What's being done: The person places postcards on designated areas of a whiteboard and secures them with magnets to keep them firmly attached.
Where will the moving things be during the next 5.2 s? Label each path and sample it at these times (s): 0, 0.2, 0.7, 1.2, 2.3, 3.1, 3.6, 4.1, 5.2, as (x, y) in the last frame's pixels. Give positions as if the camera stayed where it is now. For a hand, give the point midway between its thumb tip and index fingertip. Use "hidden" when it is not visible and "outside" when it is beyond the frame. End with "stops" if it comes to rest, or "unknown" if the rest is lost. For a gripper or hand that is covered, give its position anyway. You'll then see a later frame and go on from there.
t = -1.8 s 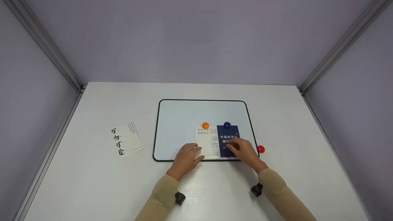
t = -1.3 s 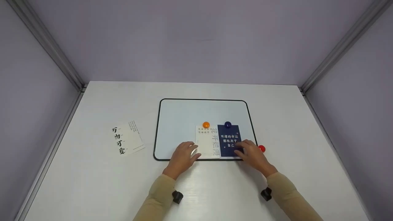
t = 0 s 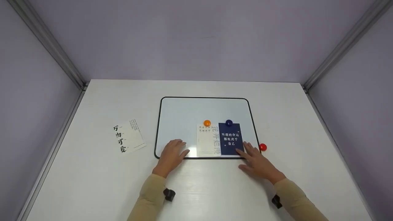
left hand: (188, 146) (186, 145) (180, 144) (174, 142) (144, 140) (129, 143) (122, 147) (124, 149) (126, 148)

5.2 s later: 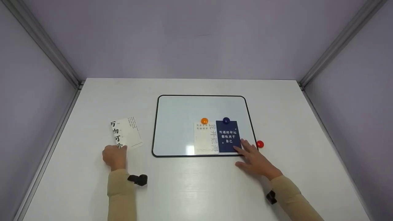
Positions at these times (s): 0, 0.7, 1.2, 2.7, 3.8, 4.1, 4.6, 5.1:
white postcard with black calligraphy: (126, 133) (127, 132) (129, 131) (158, 131) (168, 132) (170, 132) (175, 133) (176, 135)
left hand: (123, 147) (125, 143) (126, 142) (152, 142) (161, 142) (163, 142) (168, 142) (169, 144)

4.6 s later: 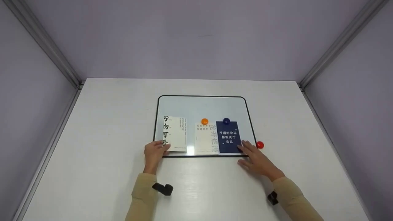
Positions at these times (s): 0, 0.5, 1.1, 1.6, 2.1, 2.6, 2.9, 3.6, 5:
left hand: (168, 142) (169, 144) (172, 145) (173, 145) (174, 145) (174, 147) (174, 147) (176, 145) (184, 156)

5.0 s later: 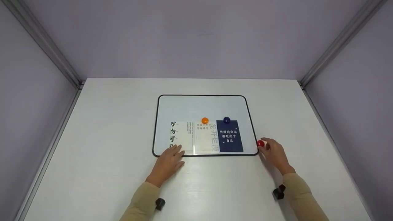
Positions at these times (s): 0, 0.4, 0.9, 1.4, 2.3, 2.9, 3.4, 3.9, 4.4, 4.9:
red round magnet: (260, 144) (260, 144) (260, 144) (260, 144) (260, 143) (260, 141) (260, 139) (254, 138) (250, 137) (244, 135)
right hand: (259, 142) (261, 142) (261, 142) (261, 142) (261, 143) (260, 140) (259, 138) (254, 138) (249, 137) (243, 135)

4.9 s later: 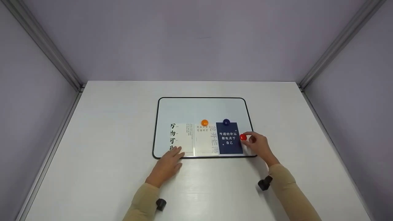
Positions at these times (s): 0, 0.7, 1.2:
red round magnet: (243, 137) (238, 134) (235, 133)
right hand: (243, 137) (238, 134) (234, 132)

